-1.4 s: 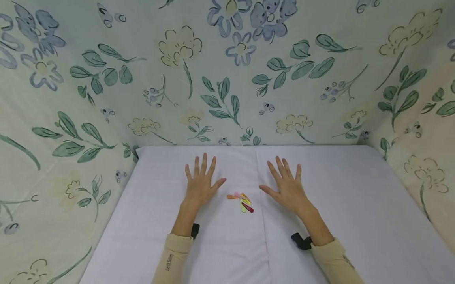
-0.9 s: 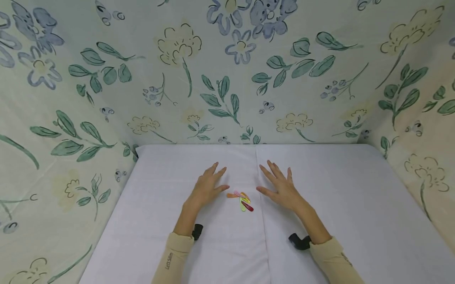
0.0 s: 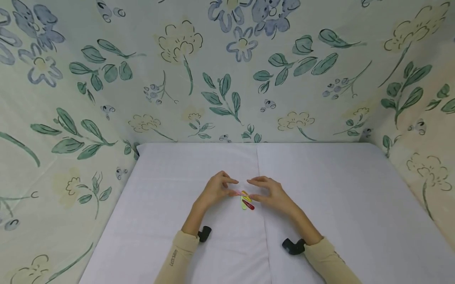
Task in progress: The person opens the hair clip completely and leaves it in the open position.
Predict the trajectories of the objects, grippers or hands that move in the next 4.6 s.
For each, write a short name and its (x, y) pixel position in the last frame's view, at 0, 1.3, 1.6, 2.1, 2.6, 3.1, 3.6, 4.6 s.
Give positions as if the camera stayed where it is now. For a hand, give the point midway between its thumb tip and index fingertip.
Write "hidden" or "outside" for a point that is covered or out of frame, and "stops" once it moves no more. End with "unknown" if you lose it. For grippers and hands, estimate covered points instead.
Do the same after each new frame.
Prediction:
pink hair clip: (240, 193) (238, 193) (240, 193) (240, 190) (241, 188) (241, 184) (240, 177) (239, 172)
left hand: (240, 188) (241, 195) (241, 195) (241, 191) (241, 190) (242, 186) (239, 178) (238, 173)
right hand: (252, 190) (249, 195) (249, 194) (251, 191) (251, 189) (250, 186) (248, 178) (247, 171)

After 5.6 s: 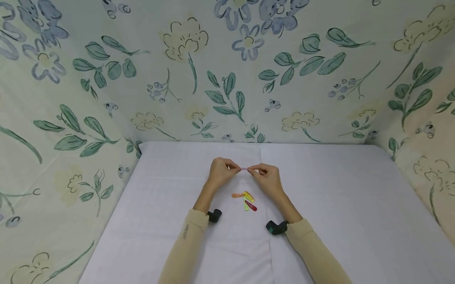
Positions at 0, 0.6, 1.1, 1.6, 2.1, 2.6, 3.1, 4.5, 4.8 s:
left hand: (243, 169) (243, 164) (242, 164) (242, 164) (242, 164) (239, 162) (241, 183) (238, 197) (238, 197)
right hand: (251, 170) (250, 164) (250, 164) (250, 165) (250, 165) (252, 165) (254, 178) (246, 197) (247, 196)

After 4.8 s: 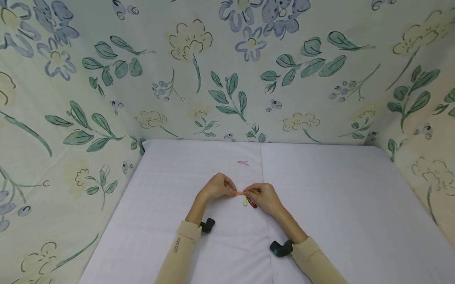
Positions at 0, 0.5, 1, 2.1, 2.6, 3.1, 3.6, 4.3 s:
salmon orange hair clip: (240, 193) (241, 192) (241, 190) (243, 185) (243, 184) (244, 183) (244, 178) (242, 173)
left hand: (239, 194) (240, 194) (240, 192) (243, 185) (243, 185) (244, 182) (244, 179) (242, 174)
right hand: (248, 193) (249, 192) (249, 192) (252, 186) (252, 185) (253, 183) (251, 179) (249, 174)

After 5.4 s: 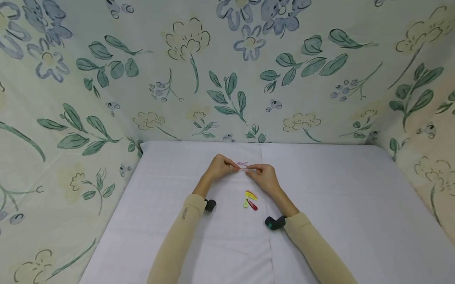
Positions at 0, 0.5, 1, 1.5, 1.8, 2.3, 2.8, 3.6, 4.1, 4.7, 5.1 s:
left hand: (242, 169) (241, 169) (241, 170) (242, 170) (238, 169) (239, 177) (246, 190) (245, 193) stops
right hand: (250, 170) (250, 170) (250, 171) (250, 171) (251, 171) (253, 180) (257, 192) (257, 198) stops

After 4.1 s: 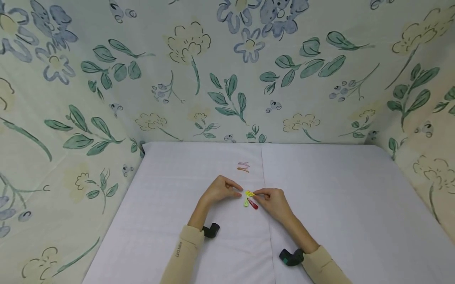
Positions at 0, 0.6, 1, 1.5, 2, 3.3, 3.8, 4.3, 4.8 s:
yellow hair clip: (250, 194) (250, 194) (249, 194) (249, 195) (248, 193) (248, 187) (247, 185) stops
left hand: (245, 193) (246, 194) (246, 193) (248, 194) (248, 194) (247, 185) stops
right hand: (257, 196) (258, 196) (258, 196) (257, 196) (256, 195) (256, 189) (255, 188) (257, 188) (253, 185)

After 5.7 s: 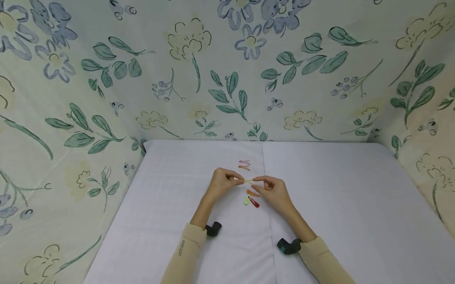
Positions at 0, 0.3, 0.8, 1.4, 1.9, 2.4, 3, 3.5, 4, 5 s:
yellow hair clip: (248, 181) (248, 181) (246, 177) (244, 173) stops
left hand: (248, 182) (247, 182) (245, 178) (243, 172) (243, 172) (244, 171) (243, 171) (239, 170) (239, 183) (245, 188)
right hand: (257, 184) (256, 184) (254, 180) (252, 175) (252, 174) (253, 174) (253, 174) (255, 175) (260, 190) (261, 197)

